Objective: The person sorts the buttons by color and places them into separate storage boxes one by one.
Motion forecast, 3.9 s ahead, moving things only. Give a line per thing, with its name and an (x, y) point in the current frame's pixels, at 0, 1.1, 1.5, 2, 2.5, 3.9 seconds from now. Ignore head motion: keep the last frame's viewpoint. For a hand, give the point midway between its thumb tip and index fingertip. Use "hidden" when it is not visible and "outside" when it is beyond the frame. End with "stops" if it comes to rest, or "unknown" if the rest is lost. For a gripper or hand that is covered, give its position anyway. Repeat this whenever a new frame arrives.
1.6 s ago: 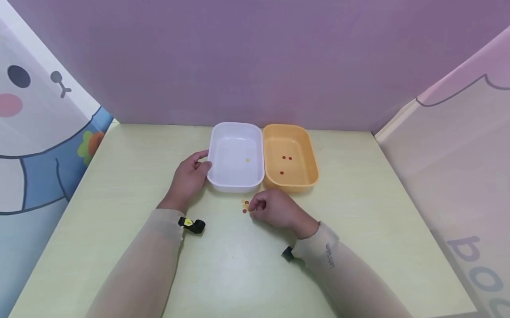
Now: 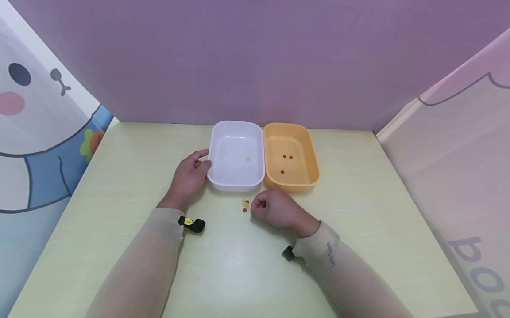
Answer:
right hand: (253, 214) (255, 211) (256, 211) (257, 197) (258, 174) (252, 144)

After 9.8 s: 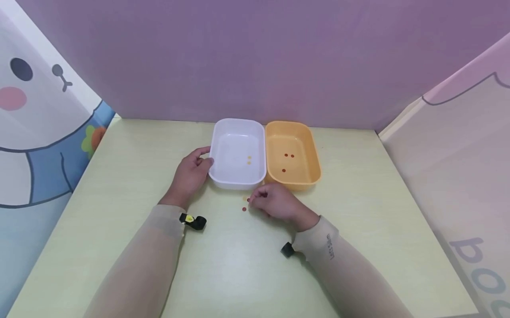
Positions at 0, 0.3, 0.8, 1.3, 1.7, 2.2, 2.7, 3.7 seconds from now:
small yellow button: hidden hidden hidden hidden hidden hidden (257, 149) (246, 160)
right hand: (251, 205) (251, 205) (255, 204) (256, 202) (259, 194) (257, 171) (257, 147) (252, 135)

